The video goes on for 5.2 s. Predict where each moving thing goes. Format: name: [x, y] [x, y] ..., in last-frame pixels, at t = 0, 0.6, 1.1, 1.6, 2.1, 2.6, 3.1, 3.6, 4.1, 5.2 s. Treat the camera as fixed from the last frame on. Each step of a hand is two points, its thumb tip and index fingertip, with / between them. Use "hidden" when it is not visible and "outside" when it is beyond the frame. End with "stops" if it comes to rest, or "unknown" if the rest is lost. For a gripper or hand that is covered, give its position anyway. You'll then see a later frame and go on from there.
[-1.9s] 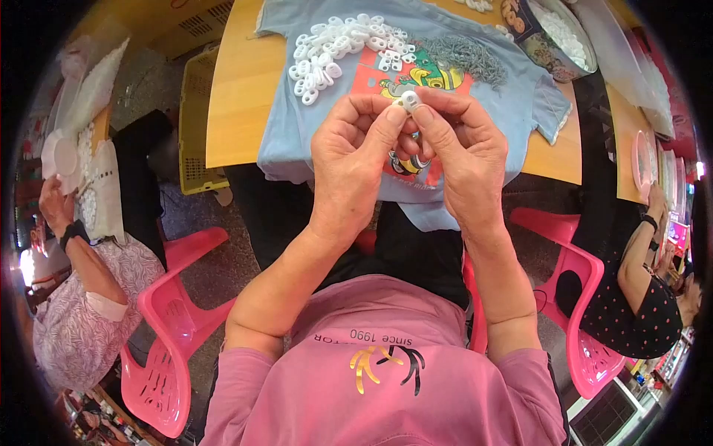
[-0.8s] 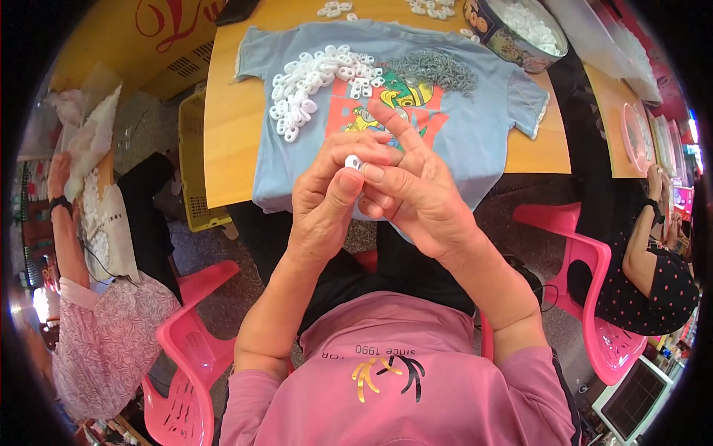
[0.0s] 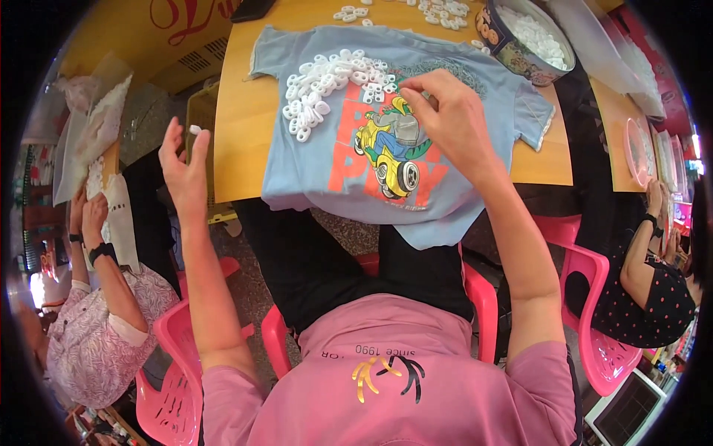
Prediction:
small white plastic insert: hidden hidden [405, 149] [408, 154] [406, 151] [408, 151] [401, 145] [391, 131] stops
left hand: [194, 133]/[181, 120] [322, 147]/[326, 127] [404, 155]/[406, 149] [402, 159]/[402, 152] [400, 157]/[401, 150] [402, 157]/[402, 152] [395, 150]/[397, 143] [388, 134]/[389, 128] [390, 136]/[390, 135] [390, 135]/[392, 135]
right hand: [410, 93]/[410, 85] [392, 86]/[399, 84] [415, 145]/[415, 148] [433, 84]/[434, 79] [423, 84]/[424, 78] [416, 90]/[416, 81] [414, 86]/[415, 80] [416, 119]/[406, 114] [407, 127]/[401, 124] [415, 131]/[414, 116]

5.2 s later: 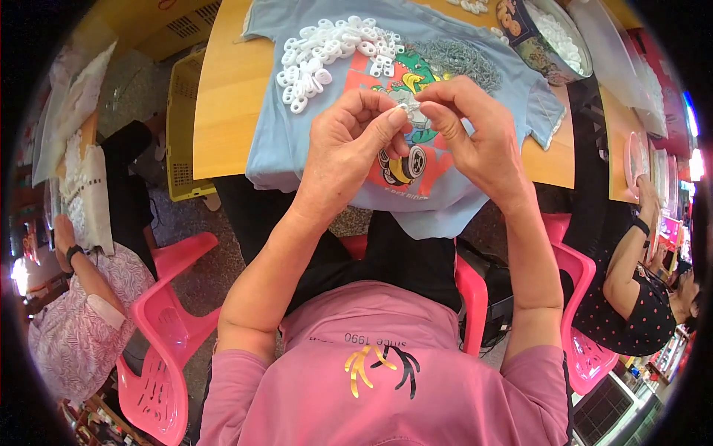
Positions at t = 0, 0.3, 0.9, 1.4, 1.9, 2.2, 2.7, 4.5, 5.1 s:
small white plastic insert: [402, 108] [403, 111] [401, 111] [386, 120] [335, 130] [373, 127] [406, 130] [410, 121] hidden
white oval plastic shell: hidden hidden hidden hidden [352, 77] [394, 95] [410, 104] [419, 113] [413, 121]
left hand: [399, 111]/[399, 111] [399, 114]/[400, 116] [399, 114]/[396, 118] [379, 127]/[378, 120] [330, 139]/[333, 131] [367, 132]/[365, 120] [403, 137]/[401, 124] [411, 130]/[404, 127] [405, 131]/[402, 131]
right hand: [427, 110]/[427, 94] [425, 112]/[429, 104] [412, 114]/[415, 109] [382, 76]/[374, 68] [358, 74]/[349, 65] [413, 86]/[398, 79] [428, 108]/[414, 111] [433, 125]/[426, 103] [424, 135]/[420, 112]

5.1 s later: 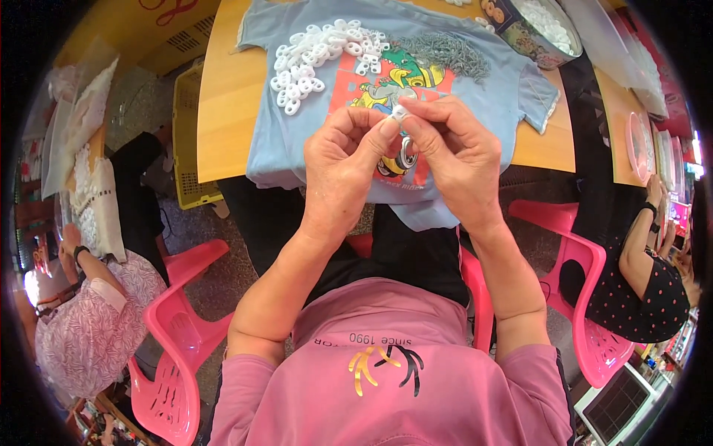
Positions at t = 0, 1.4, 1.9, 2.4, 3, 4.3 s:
white oval plastic shell: [399, 113] [306, 123] hidden hidden hidden hidden
left hand: [391, 122]/[389, 123] [308, 121]/[324, 98] [166, 120]/[141, 105] [333, 132]/[333, 100] [357, 69]/[351, 65] [405, 101]/[404, 93]
right hand: [410, 125]/[405, 104] [384, 132]/[374, 84] [427, 61]/[431, 54] [416, 56]/[421, 53] [418, 81]/[413, 68] [462, 76]/[443, 73]

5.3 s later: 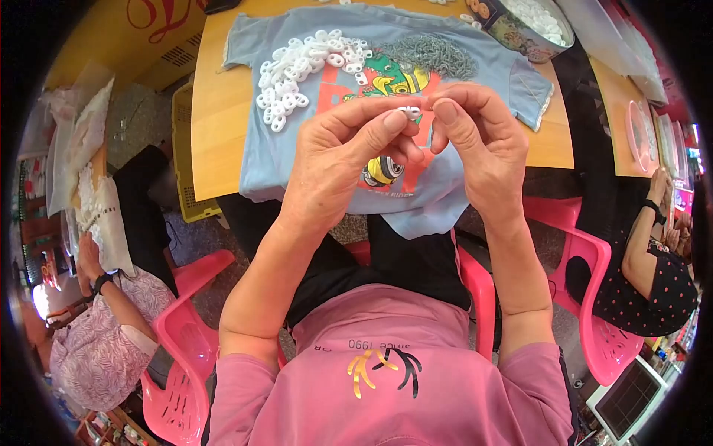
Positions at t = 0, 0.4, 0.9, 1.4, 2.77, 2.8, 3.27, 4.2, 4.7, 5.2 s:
small white plastic insert: [410, 113] [404, 121] [399, 126] [391, 117] [399, 129] [399, 129] [389, 111] [387, 126] [379, 125] [369, 135]
small metal spring: [417, 107] [414, 117] [409, 117] [404, 117] hidden hidden hidden [395, 122] hidden hidden
left hand: [397, 114]/[414, 101] [395, 122]/[396, 121] [402, 133]/[395, 129] [386, 117]/[387, 108] [387, 126]/[389, 129] [388, 127]/[388, 130] [383, 110]/[384, 111] [383, 129]/[383, 136] [375, 126]/[374, 133] [371, 141]/[370, 145]
right hand: [445, 106]/[433, 97] [430, 117]/[415, 111] [415, 121]/[408, 114] [418, 122]/[409, 113] [413, 119]/[403, 120] [412, 120]/[403, 119] [400, 106]/[397, 109] [399, 129]/[404, 122] [395, 122]/[405, 119] [373, 136]/[386, 138]

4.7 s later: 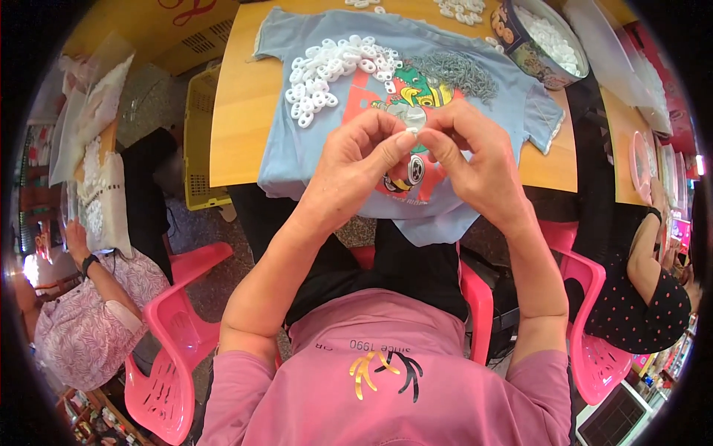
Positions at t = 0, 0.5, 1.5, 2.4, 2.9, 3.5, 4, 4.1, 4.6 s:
small white plastic insert: [412, 132] [402, 139] [369, 123] [359, 121] [391, 138] [389, 135] [386, 136] [387, 135] [394, 135]
white oval plastic shell: hidden hidden hidden [382, 96] [410, 119] [411, 127] stops
left hand: [409, 132]/[405, 139] [405, 145]/[401, 149] [367, 125]/[371, 132] [357, 128]/[363, 123] [386, 145]/[387, 138] [389, 142]/[391, 140] [387, 142]/[388, 140] [387, 141]/[388, 141] [392, 143]/[393, 140]
right hand: [427, 131]/[435, 128] [407, 140]/[417, 144] [374, 68]/[378, 58] [388, 102]/[382, 93] [409, 122]/[398, 105] [423, 132]/[417, 117] [424, 128]/[415, 115] stops

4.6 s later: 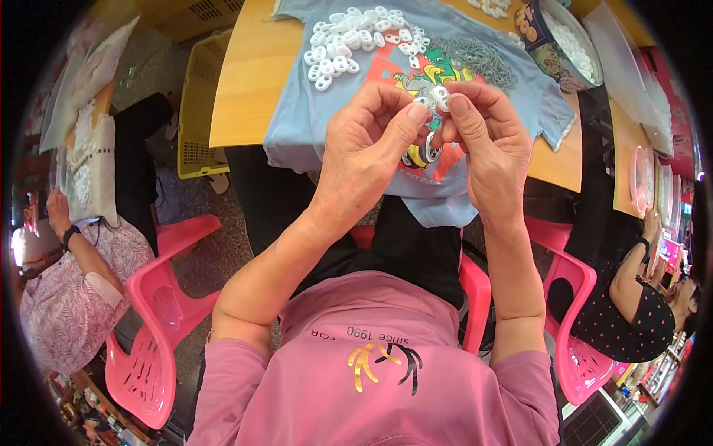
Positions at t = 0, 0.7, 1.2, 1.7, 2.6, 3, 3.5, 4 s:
white oval plastic shell: [440, 98] [427, 100] [419, 114] [411, 132] [349, 99] hidden hidden hidden
small white plastic insert: hidden hidden [417, 60] [417, 60] [417, 60] [413, 63] [419, 64] [436, 127]
left hand: [422, 110]/[420, 109] [422, 108]/[417, 115] [405, 113]/[424, 98] [410, 136]/[444, 130] [361, 101]/[374, 81] [190, 79]/[155, 66] [337, 86]/[342, 65] [430, 131]/[432, 127]
right hand: [457, 101]/[446, 86] [440, 112]/[439, 94] [441, 113]/[434, 75] [430, 133]/[431, 77] [424, 130]/[421, 78] [428, 70]/[431, 63] [429, 64]/[428, 69] [450, 133]/[446, 128]

